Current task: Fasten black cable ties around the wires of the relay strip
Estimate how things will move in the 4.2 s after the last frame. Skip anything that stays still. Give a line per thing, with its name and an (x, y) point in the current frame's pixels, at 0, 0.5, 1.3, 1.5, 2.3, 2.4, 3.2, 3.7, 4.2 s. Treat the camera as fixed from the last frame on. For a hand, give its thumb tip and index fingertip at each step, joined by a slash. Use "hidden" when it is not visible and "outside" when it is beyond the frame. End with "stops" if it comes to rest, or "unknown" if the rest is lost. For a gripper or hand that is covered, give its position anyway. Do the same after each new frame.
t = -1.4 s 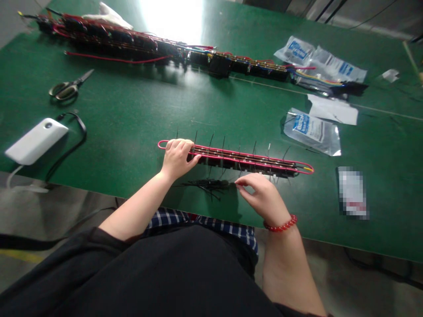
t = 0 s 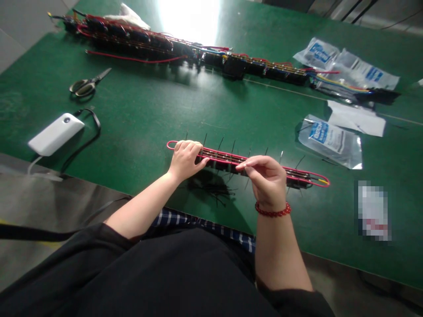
black cable tie: (230, 174) (224, 150) (223, 151) (221, 152) (218, 155) stops
left hand: (207, 158)/(203, 151) (207, 158)/(203, 150) (206, 159)/(203, 151) (206, 158)/(203, 151) (206, 164)/(210, 162) (207, 165)/(210, 164) (212, 169)/(211, 170) (202, 163)/(208, 161) (201, 161)/(209, 159)
right hand: (245, 164)/(247, 165) (235, 135)/(236, 135) (229, 143)/(229, 142) (227, 145)/(227, 143) (226, 149)/(224, 149) (226, 149)/(223, 150) stops

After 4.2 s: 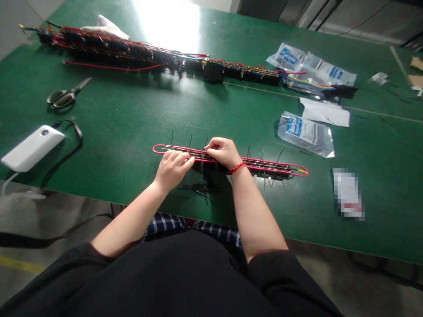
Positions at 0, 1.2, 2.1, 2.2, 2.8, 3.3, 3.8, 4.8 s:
left hand: (187, 162)/(195, 160) (192, 167)/(198, 158) (199, 169)/(206, 166) (200, 168)/(206, 166) (204, 162)/(206, 162) (209, 157)/(205, 159) stops

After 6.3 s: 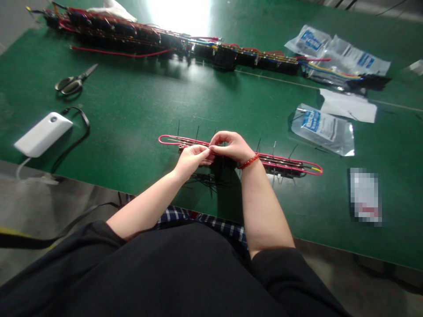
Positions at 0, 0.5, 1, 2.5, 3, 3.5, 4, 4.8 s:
right hand: (210, 148)/(212, 147) (210, 147)/(210, 147) (210, 148)/(211, 148) (209, 148)/(211, 148) (210, 143)/(214, 146) (211, 143)/(216, 145) (212, 143)/(215, 145) (215, 155)/(213, 155)

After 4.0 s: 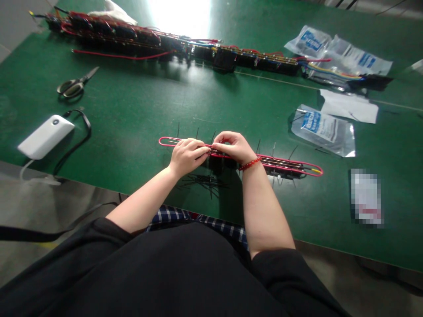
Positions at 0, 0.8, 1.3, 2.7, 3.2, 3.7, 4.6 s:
black cable tie: (211, 150) (205, 157) (204, 157) (208, 160) stops
right hand: (211, 145)/(215, 147) (214, 157)/(212, 157) (210, 157)/(207, 156) (213, 163)/(210, 164) (212, 164)/(210, 165) (213, 161)/(209, 163) (228, 159)/(225, 153)

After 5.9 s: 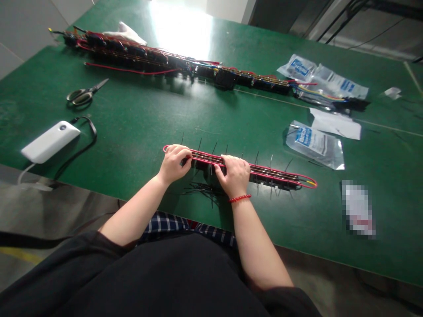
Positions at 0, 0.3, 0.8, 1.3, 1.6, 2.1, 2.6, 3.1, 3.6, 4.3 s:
left hand: (190, 158)/(191, 158) (190, 158)/(190, 159) (192, 158)/(193, 150) stops

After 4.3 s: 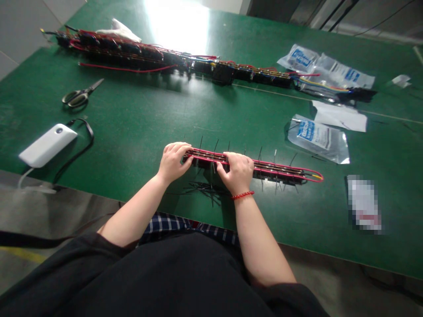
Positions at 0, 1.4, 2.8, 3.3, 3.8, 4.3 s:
black cable tie: hidden hidden hidden (202, 182) (207, 182) (214, 180)
left hand: (191, 156)/(193, 150) (192, 157)/(193, 150) (191, 156)/(188, 157) stops
right hand: (219, 162)/(223, 154) (219, 162)/(223, 154) (212, 183)/(211, 183) (211, 183)/(210, 185) (216, 180)/(216, 182) (224, 180)/(225, 179)

